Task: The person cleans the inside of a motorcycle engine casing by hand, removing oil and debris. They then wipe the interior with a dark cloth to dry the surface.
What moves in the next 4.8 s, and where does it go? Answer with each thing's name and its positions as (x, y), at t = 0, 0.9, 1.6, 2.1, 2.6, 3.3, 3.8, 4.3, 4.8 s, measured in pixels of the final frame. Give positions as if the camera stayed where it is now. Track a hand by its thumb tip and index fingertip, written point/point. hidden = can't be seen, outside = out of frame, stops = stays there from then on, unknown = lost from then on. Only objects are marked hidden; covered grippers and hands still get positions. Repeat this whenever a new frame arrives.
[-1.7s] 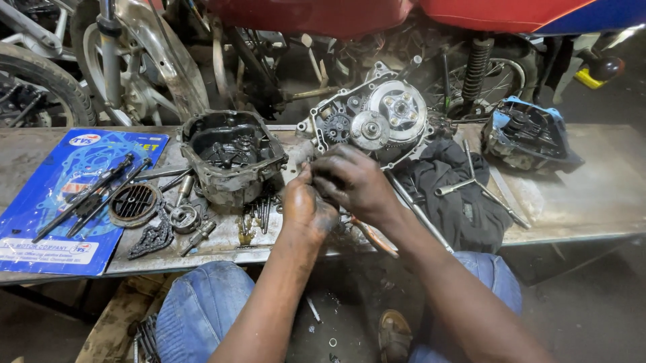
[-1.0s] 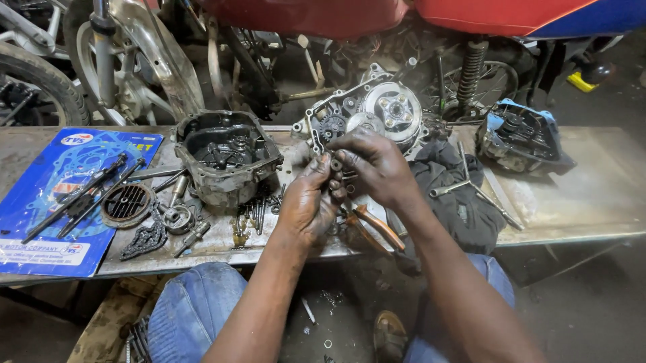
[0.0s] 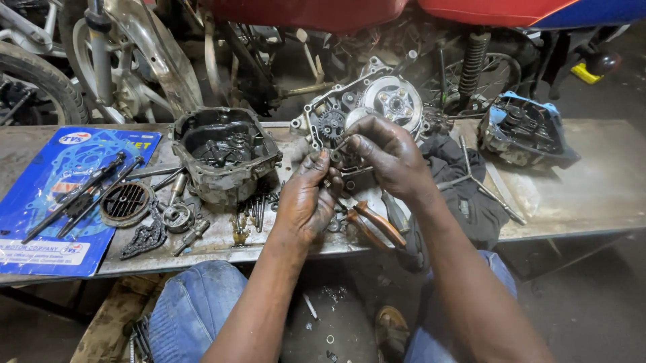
small metal bolt: (338, 148) (333, 149) (334, 147) (334, 152) (364, 129) (403, 100) (397, 98) stops
right hand: (353, 136)/(346, 136) (346, 142)/(342, 140) (345, 145)/(335, 142) (340, 148)/(334, 146) (332, 157)/(326, 146) (410, 106)/(410, 96) (404, 105)/(398, 103) (399, 105)/(401, 106) (399, 106)/(401, 108)

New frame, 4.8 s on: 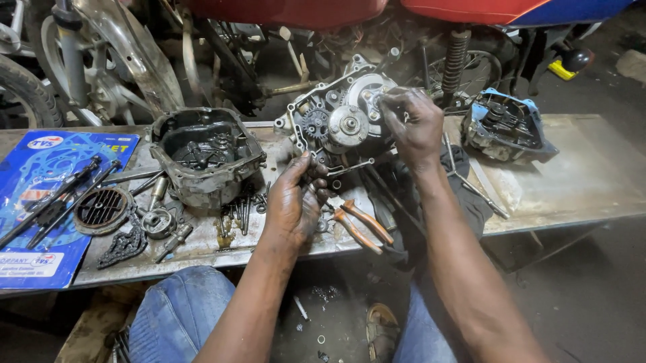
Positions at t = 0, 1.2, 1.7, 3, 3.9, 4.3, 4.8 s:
oily black engine casing cover: (207, 154) (207, 154) (207, 154) (209, 152) (238, 131) (226, 170) (238, 167)
left hand: (307, 153)/(309, 163) (304, 152)/(308, 163) (307, 151)/(310, 163) (206, 161)/(185, 167) (186, 170)/(174, 118) (192, 176)/(178, 146) (203, 169)/(181, 131)
right hand: (383, 103)/(384, 106) (383, 102)/(384, 99) (389, 105)/(385, 107) (396, 115)/(394, 94) (267, 194)/(305, 163) (277, 195)/(285, 175) (288, 197)/(302, 192)

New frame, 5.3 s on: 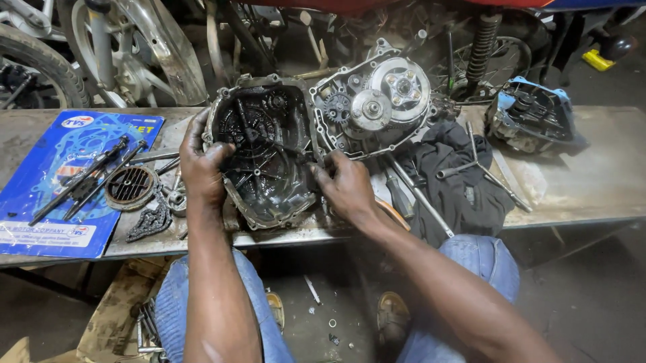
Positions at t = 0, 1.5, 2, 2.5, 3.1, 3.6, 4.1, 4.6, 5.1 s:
oily black engine casing cover: (262, 151) (258, 139) (263, 139) (261, 141) (264, 138) (266, 145) (264, 139) (265, 144) (261, 141)
left hand: (231, 153)/(209, 113) (225, 147)/(199, 110) (223, 146)/(197, 109) (229, 137)/(203, 104) (191, 132)/(208, 102) (190, 136)/(213, 106) (190, 131)/(215, 99) (190, 136)/(210, 106) (184, 127)/(208, 103)
right hand: (311, 176)/(321, 173) (313, 192)/(319, 193) (306, 269)/(317, 264) (307, 251)/(302, 237) (238, 210)/(244, 205) (276, 218)/(277, 218) (238, 176)/(238, 180) (302, 243)/(293, 232) (283, 227)/(282, 208)

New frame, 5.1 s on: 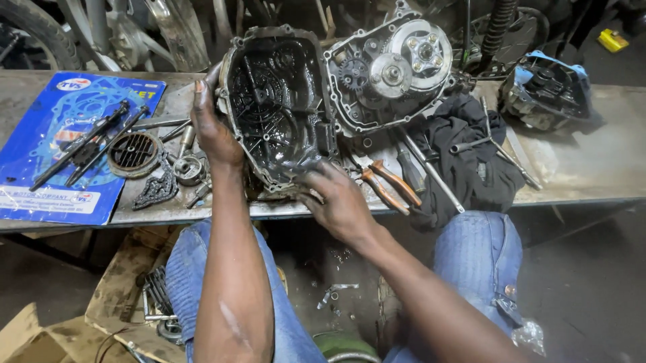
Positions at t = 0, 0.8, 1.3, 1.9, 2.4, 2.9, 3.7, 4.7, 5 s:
oily black engine casing cover: (276, 109) (279, 110) (279, 112) (280, 112) (279, 116) (285, 130) (287, 139) (292, 130) (278, 128)
left hand: (195, 90)/(219, 66) (202, 89)/(224, 57) (201, 105)/(220, 78) (202, 99)/(222, 70) (229, 88)/(224, 65) (266, 104)/(244, 67) (248, 113)/(251, 78) (241, 111)/(239, 78) (225, 110)/(213, 86)
right hand: (295, 200)/(295, 181) (285, 191)/(288, 183) (289, 191)/(288, 182) (297, 192)/(295, 180) (292, 195)/(291, 185) (298, 72)/(306, 33) (338, 45)/(336, 39) (338, 52)/(334, 50) (359, 46)/(344, 32)

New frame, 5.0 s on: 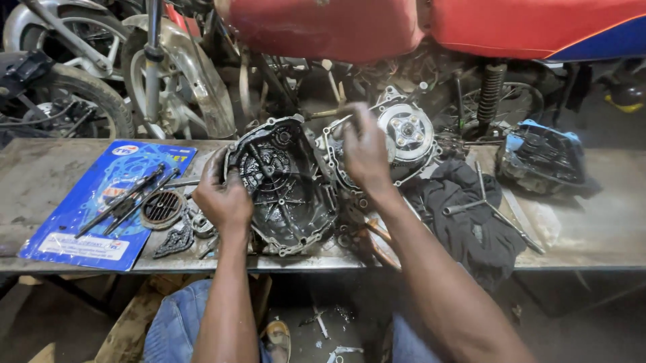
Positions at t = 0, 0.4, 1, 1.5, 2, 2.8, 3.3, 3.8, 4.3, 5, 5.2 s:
oily black engine casing cover: (280, 188) (282, 188) (271, 178) (268, 174) (268, 176) (269, 175) (273, 174) (274, 172) (284, 190) (279, 193) (279, 193)
left hand: (236, 173)/(228, 154) (234, 176)/(227, 158) (228, 169)/(218, 153) (226, 169)/(214, 153) (225, 172)/(213, 155) (227, 174)/(213, 157) (232, 178)/(217, 157) (216, 172)/(217, 155) (242, 162)/(238, 161) (287, 250)/(304, 233) (283, 227)/(300, 206)
right hand: (345, 124)/(334, 114) (303, 140)/(313, 136) (337, 127)/(332, 124) (301, 158)/(310, 143) (310, 152)/(313, 151) (317, 228)/(313, 221) (317, 297)/(316, 303) (318, 326)/(328, 332) (318, 324)/(327, 326) (326, 326)/(334, 324) (324, 328)/(332, 325)

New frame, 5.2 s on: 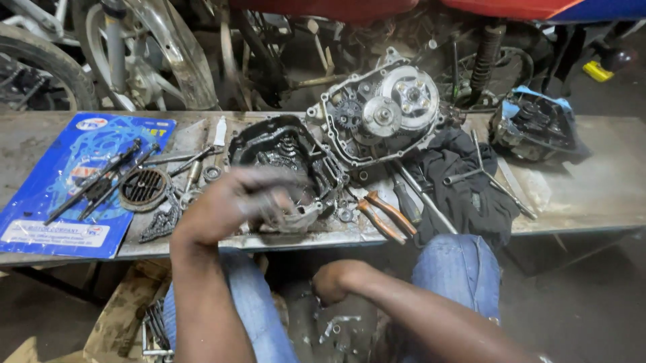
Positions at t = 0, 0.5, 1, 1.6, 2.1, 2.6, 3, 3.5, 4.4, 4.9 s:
small dark cloth: hidden (281, 149) (270, 129) (282, 121) (289, 132) (298, 147) (288, 157) (278, 167) (273, 152) (276, 165)
left hand: (290, 203)/(304, 178) (240, 158)/(236, 148) (235, 157)/(226, 123) (237, 153)/(214, 122) stops
right hand: (326, 301)/(333, 297) (284, 159)/(279, 156) (280, 137)/(280, 138) (285, 130)/(276, 124) (272, 131)/(273, 132) (295, 152)/(299, 153) (282, 135)/(282, 133) (277, 185)/(283, 172) (274, 161)/(272, 155) (276, 174)/(276, 173)

